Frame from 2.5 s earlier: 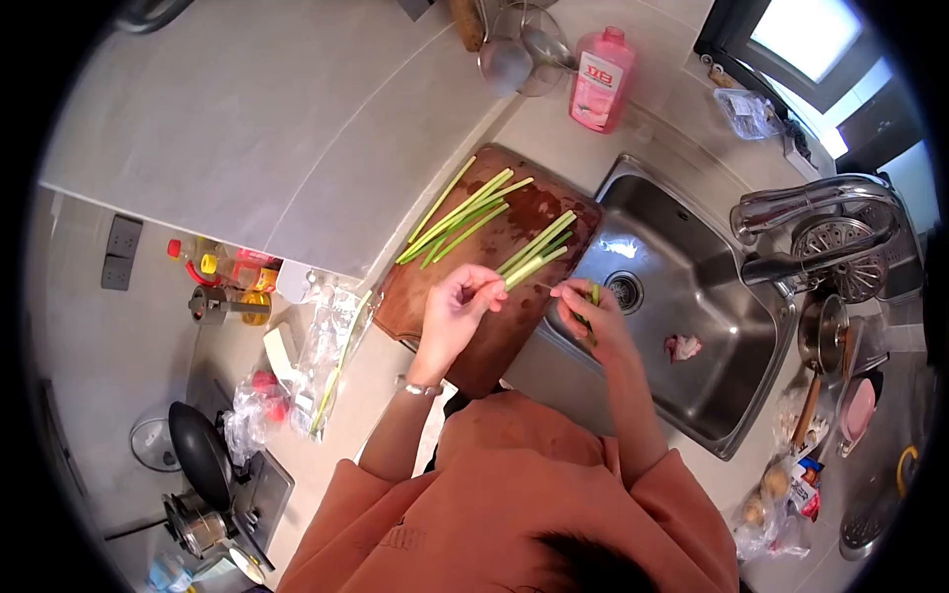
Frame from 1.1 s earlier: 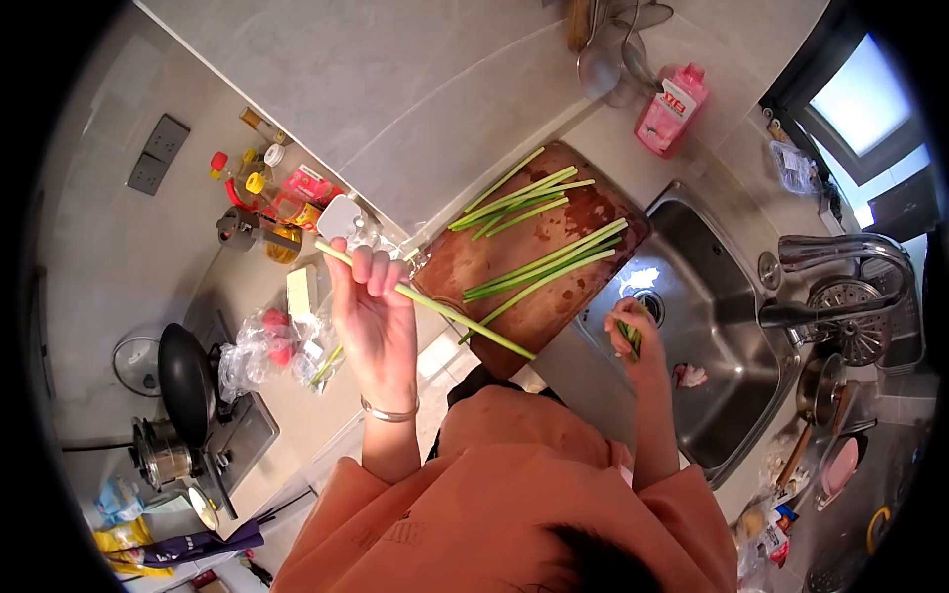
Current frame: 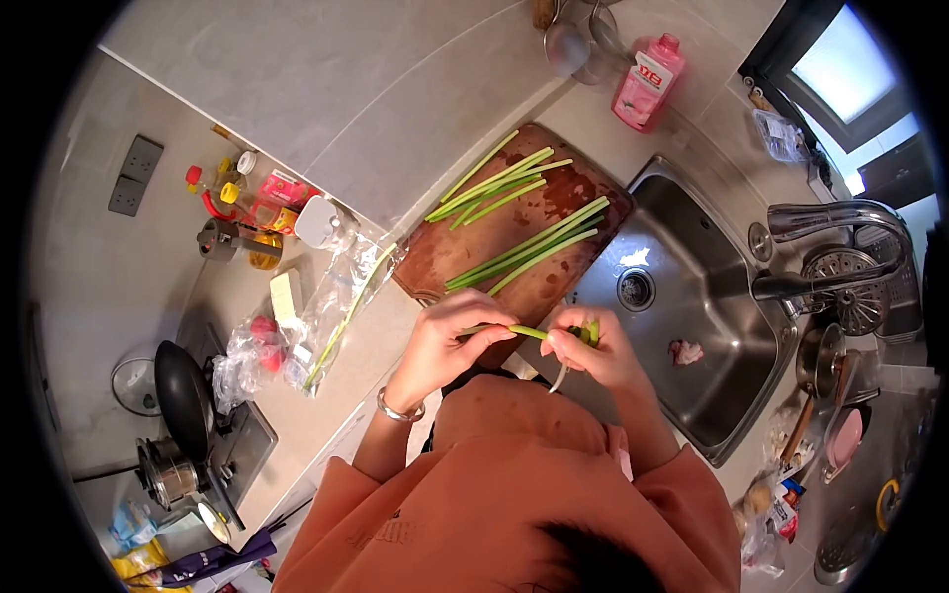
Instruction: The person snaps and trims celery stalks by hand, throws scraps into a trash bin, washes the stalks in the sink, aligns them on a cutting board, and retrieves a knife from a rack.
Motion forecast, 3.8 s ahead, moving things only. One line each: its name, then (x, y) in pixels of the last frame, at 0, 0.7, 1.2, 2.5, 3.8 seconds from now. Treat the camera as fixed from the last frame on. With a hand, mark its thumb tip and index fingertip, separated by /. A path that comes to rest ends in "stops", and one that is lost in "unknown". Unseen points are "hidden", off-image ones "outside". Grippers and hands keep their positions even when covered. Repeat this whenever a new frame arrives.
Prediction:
green vegetable stalk: (497, 329) (501, 331) (501, 325) (466, 325) (511, 180)
bunch of green stalk trimmings: (587, 337) (557, 337) (550, 341) (549, 364) (660, 349)
left hand: (507, 337)/(509, 320) (517, 330)/(514, 323) (512, 324)/(514, 317) (458, 335)/(467, 318) (478, 204)/(473, 201)
right hand: (555, 334)/(550, 354) (523, 336)/(521, 353) (511, 333)/(514, 337) (495, 345)/(505, 333) (663, 324)/(657, 331)

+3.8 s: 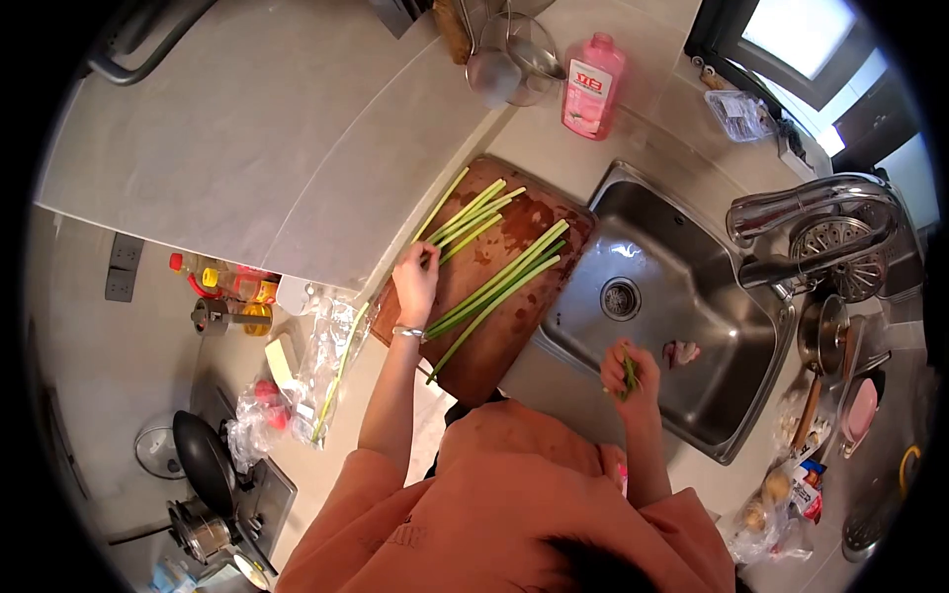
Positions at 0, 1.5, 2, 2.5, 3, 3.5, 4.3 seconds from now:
green vegetable stalk: (501, 277) (404, 378) (409, 402) (384, 395) (396, 389) (385, 364) (419, 377)
bunch of green stalk trimmings: (630, 374) (532, 369) (521, 408) (499, 409) (509, 404) (524, 386) (533, 407)
left hand: (434, 254)/(429, 252) (436, 389)/(435, 372) (426, 422)/(427, 404) (445, 424)/(441, 397) (344, 418)/(382, 377) (254, 346)/(257, 327) (457, 410)/(458, 394)
right hand: (630, 348)/(625, 356) (489, 366)/(508, 398) (479, 419)/(494, 439) (452, 432)/(469, 437) (463, 404)/(476, 417) (497, 367)/(493, 395) (484, 420)/(497, 430)

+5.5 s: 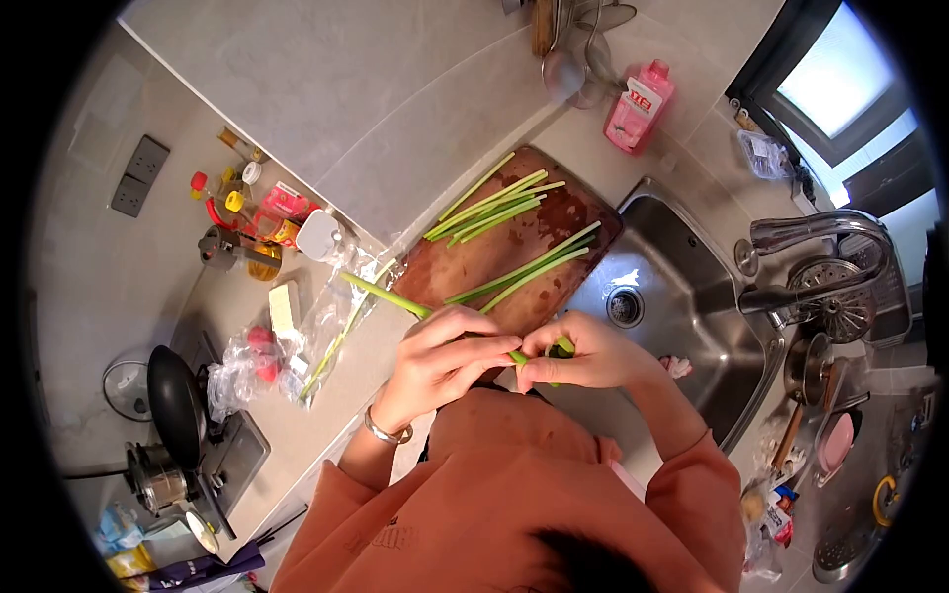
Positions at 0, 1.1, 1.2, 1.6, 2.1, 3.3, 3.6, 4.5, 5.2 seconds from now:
green vegetable stalk: (437, 317) (493, 345) (494, 349) (501, 360) (510, 354) (465, 254) (507, 186) (512, 230) (512, 230)
green vegetable stalk: (529, 265) (529, 265) (529, 265) (529, 265) (529, 265) (529, 265) (529, 265) (523, 252) (454, 318)
bunch of green stalk trimmings: (562, 348) (558, 383) (559, 365) (568, 373) (583, 375) (653, 348) (675, 359) (638, 350) (609, 306)
left hand: (506, 360)/(509, 343) (503, 350)/(513, 338) (495, 352)/(493, 342) (504, 360)/(495, 356) (507, 358)/(509, 347) (513, 245)/(526, 230) (532, 187)/(524, 178) (553, 246)/(546, 241) (502, 327)/(512, 309)
right hand: (523, 372)/(526, 386) (497, 401)/(509, 375) (495, 401)/(512, 364) (504, 402)/(504, 347) (522, 367)/(531, 338) (662, 331)/(651, 334) (684, 339)/(674, 341) (635, 324)/(628, 336) (580, 306)/(584, 335)

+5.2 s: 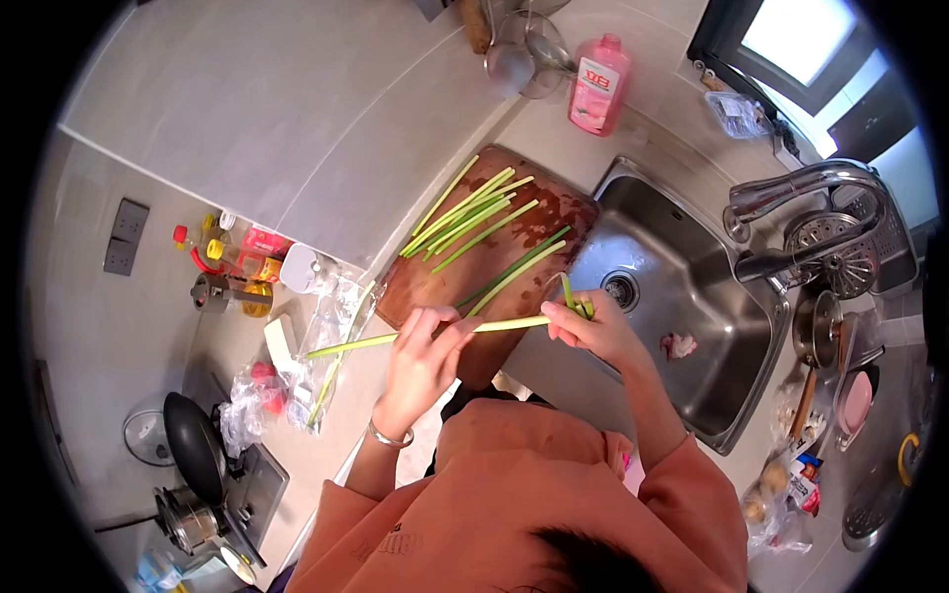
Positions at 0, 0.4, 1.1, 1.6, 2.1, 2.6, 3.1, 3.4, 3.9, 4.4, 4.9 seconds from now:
green vegetable stalk: (430, 334) (414, 359) (388, 360) (455, 365) (383, 344) (401, 339) (428, 364) (455, 364) (494, 370) stops
bunch of green stalk trimmings: (577, 304) (548, 337) (545, 358) (533, 358) (614, 324) (545, 351) (563, 354) (565, 352) (564, 362) (576, 371) (549, 375)
left hand: (469, 340)/(474, 322) (479, 364)/(472, 345) (491, 383)/(492, 363) (475, 374)/(473, 355) (256, 328)/(268, 315) (271, 304)/(278, 291) (482, 390)/(479, 358) (486, 371)/(486, 347) (508, 380)/(505, 363) (509, 379)/(504, 362) (503, 383)/(497, 366)
right hand: (545, 309)/(556, 337) (510, 334)/(519, 373) (503, 373)/(521, 395) (487, 370)/(492, 391) (604, 300)/(595, 316) (525, 370)/(524, 379) (529, 372)/(542, 392) (558, 373)/(541, 397) (563, 372)/(511, 384) (513, 372)/(537, 306) (499, 376)/(496, 341)

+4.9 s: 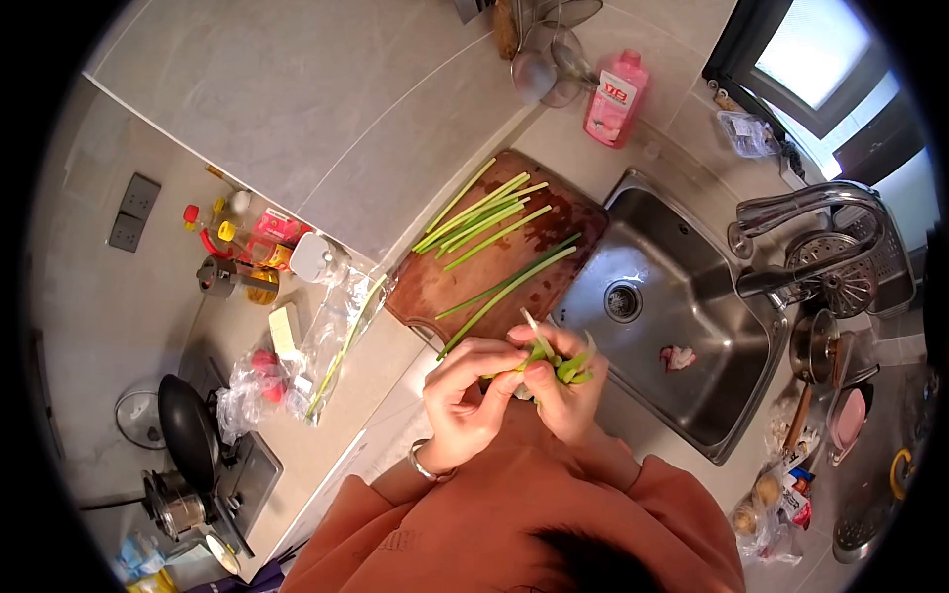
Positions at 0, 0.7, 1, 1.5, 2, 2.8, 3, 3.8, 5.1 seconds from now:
green vegetable stalk: (512, 368) (439, 362) (410, 355) (493, 348) (376, 293) (485, 232) stops
dark green vegetable stalk: (510, 280) (510, 280) (510, 280) (510, 280) (510, 280) (510, 280) (510, 280) (492, 238) (452, 321)
bunch of green stalk trimmings: (569, 366) (549, 368) (539, 382) (557, 353) (615, 323) (633, 352) (634, 349) (624, 342) (598, 361)
left hand: (523, 373)/(520, 356) (502, 360)/(505, 349) (500, 371)/(506, 356) (506, 355)/(505, 340) (313, 282)/(332, 271) (427, 248)/(428, 252) (436, 250)/(416, 242) (496, 233)/(497, 236) (538, 360)/(545, 351)
right hand: (523, 365)/(519, 332) (533, 363)/(543, 346) (548, 377)/(566, 367) (505, 366)/(525, 363) (592, 318)/(586, 326) (629, 329)/(621, 337) (628, 327)/(622, 334) (615, 320)/(612, 330) (568, 374)/(566, 387)

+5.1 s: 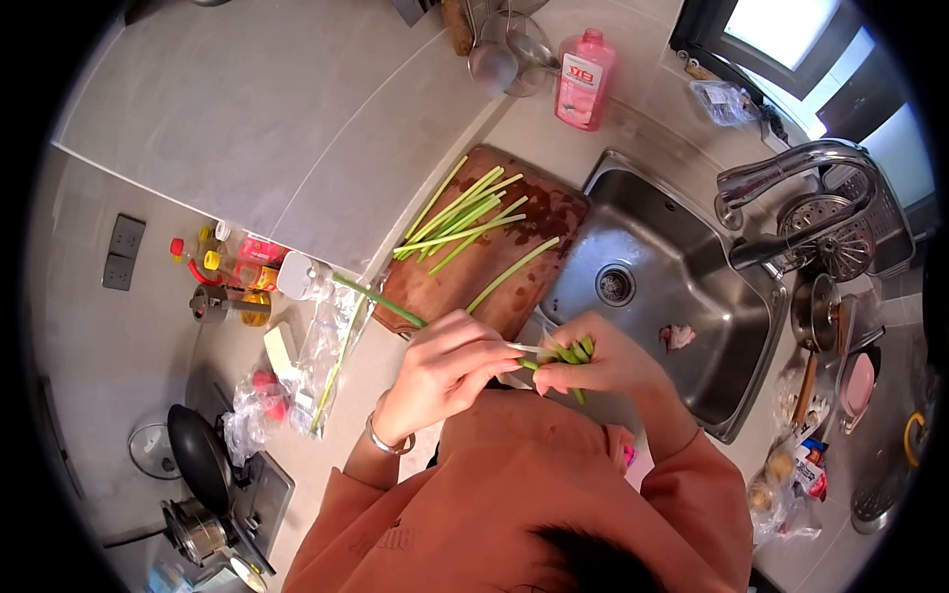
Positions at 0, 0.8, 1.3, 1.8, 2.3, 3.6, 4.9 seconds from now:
dark green vegetable stalk: (430, 326) (498, 356) (494, 368) (498, 374) (442, 302) (467, 324) (472, 329)
bunch of green stalk trimmings: (574, 356) (555, 363) (540, 381) (544, 384) (577, 341) (520, 310) (511, 315)
left hand: (510, 361)/(515, 352) (507, 358)/(511, 351) (493, 371)/(504, 367) (498, 373)/(503, 368) (415, 303)/(431, 298) (462, 334)/(458, 318) (462, 334)/(458, 326)
right hand: (542, 372)/(543, 385) (520, 366)/(511, 385) (503, 376)/(498, 401) (504, 383)/(499, 409) (571, 335)/(535, 343) (484, 329)/(487, 331) (479, 331)/(479, 334)

